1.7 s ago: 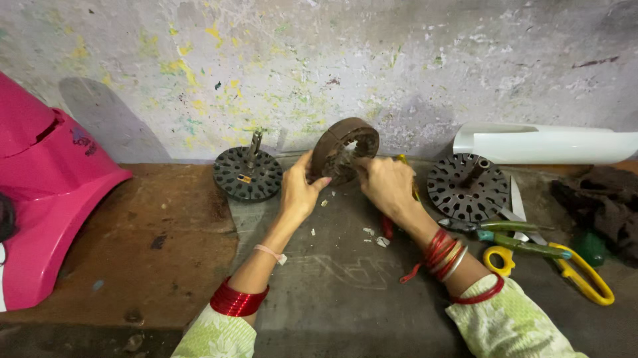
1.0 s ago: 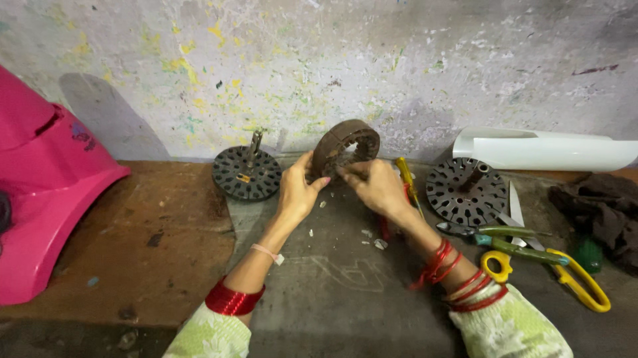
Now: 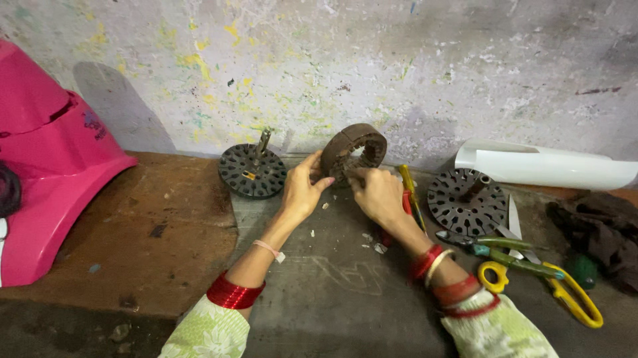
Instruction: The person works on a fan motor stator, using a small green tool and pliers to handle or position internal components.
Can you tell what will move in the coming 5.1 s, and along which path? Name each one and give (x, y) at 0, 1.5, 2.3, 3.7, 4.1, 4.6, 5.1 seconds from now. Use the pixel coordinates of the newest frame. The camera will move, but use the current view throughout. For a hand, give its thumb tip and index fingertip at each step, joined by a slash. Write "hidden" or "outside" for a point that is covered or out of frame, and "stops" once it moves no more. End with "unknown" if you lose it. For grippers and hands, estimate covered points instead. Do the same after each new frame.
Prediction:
left hand: (331, 180)/(321, 151) (338, 183)/(326, 164) (335, 166)/(328, 142) (336, 184)/(323, 145) stops
right hand: (355, 177)/(353, 169) (355, 182)/(354, 172) (363, 164)/(354, 165) (352, 178)/(350, 171) (354, 182)/(351, 175) (366, 183)/(357, 172) (360, 177)/(354, 167)

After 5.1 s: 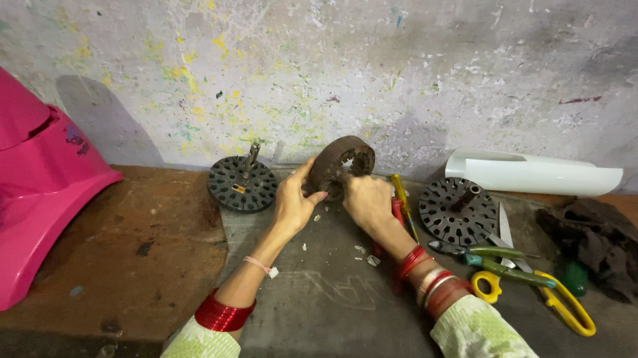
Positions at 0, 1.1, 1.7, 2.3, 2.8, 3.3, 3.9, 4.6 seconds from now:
small flat scraping tool: (340, 176) (336, 179) (337, 181) (345, 189) (349, 181) (350, 180) (337, 181) (335, 186)
left hand: (325, 196)/(312, 159) (324, 195)/(312, 157) (325, 196)/(313, 157) (322, 195)/(311, 157) (329, 197)/(315, 178) (323, 188)/(309, 162) stops

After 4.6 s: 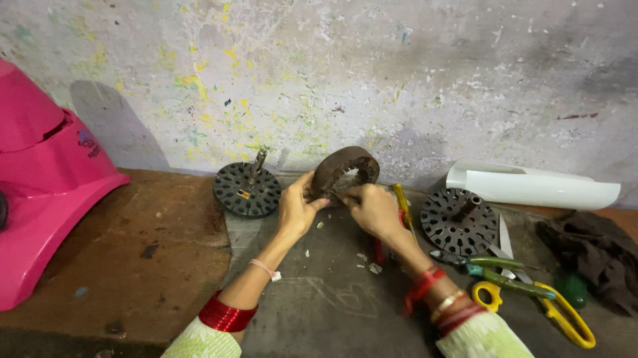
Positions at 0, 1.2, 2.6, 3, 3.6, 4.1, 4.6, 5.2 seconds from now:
small flat scraping tool: (340, 194) (343, 194) (343, 188) (341, 184) (342, 186) (342, 186) (342, 188) (352, 200)
right hand: (345, 202)/(344, 195) (350, 204)/(356, 201) (352, 196)/(349, 192) (349, 194)/(344, 185) (355, 202)/(354, 196) (352, 199)/(347, 192) (350, 196)/(347, 193) (360, 208)/(353, 202)

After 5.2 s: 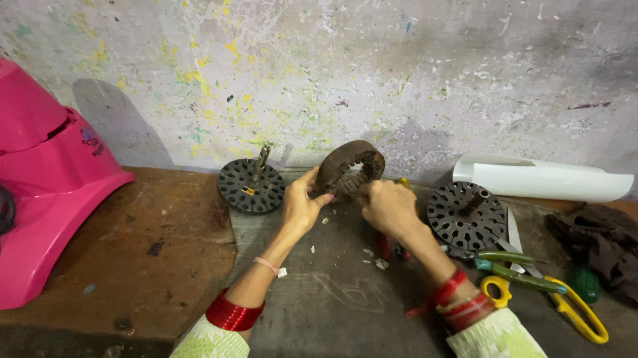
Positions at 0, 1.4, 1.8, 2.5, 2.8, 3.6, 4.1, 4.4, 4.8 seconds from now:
small flat scraping tool: (357, 193) (347, 181) (347, 183) (354, 180) (349, 187) (346, 182) (346, 187) (345, 180) (346, 177)
right hand: (365, 201)/(358, 196) (354, 188)/(350, 180) (354, 193)/(350, 184) (363, 191)/(361, 185) (352, 192)/(351, 183) (359, 193)/(351, 181) (352, 194)/(346, 185) (357, 191)/(351, 183) (357, 192)/(353, 182)

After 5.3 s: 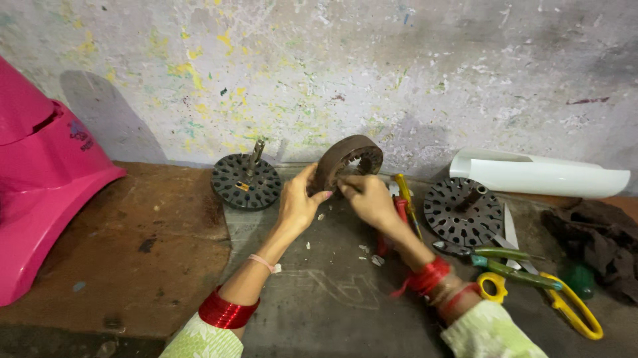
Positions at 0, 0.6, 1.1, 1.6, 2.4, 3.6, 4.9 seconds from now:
rusty ring-shaped motor stator: (349, 164) (350, 164) (349, 166) (347, 172) (342, 191) (323, 198) (317, 196)
small flat scraping tool: (341, 180) (355, 177) (374, 175) (388, 153) (381, 160) (308, 179) (304, 174)
left hand: (330, 194)/(317, 164) (331, 192)/(316, 162) (334, 182)/(322, 163) (324, 178)/(314, 162) (318, 170)/(314, 165) (272, 153)/(294, 149) (280, 153)/(294, 151)
right hand: (341, 184)/(337, 174) (366, 192)/(356, 180) (390, 179)/(382, 178) (387, 160)/(381, 164) (388, 171)/(388, 165) (322, 186)/(305, 178) (325, 187)/(303, 176)

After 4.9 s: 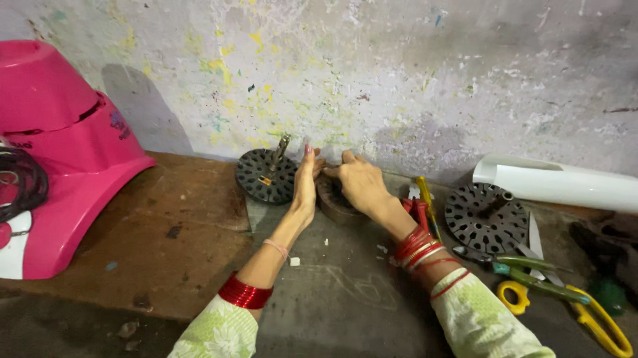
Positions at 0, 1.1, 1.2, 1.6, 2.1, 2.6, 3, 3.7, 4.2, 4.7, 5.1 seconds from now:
rusty ring-shaped motor stator: (340, 195) (351, 188) (350, 189) (350, 190) (351, 191) (350, 192) (351, 192) (348, 194) (343, 196) stops
small flat scraping tool: (328, 172) (330, 202) (330, 202) (330, 202) (342, 209) (336, 209) (336, 207) (349, 164) (331, 173) (329, 170) (325, 181)
left hand: (306, 150)/(319, 149) (299, 149)/(317, 150) (302, 148)/(317, 151) (297, 149)/(316, 151) stops
right hand: (348, 186)/(327, 174) (351, 214)/(327, 200) (355, 216)/(329, 201) (358, 218)/(328, 200) (373, 227)/(341, 207) (369, 229)/(334, 208) (368, 226)/(335, 206) (364, 175)/(348, 159) (357, 187)/(329, 171) (353, 187)/(327, 174) (354, 190)/(325, 177)

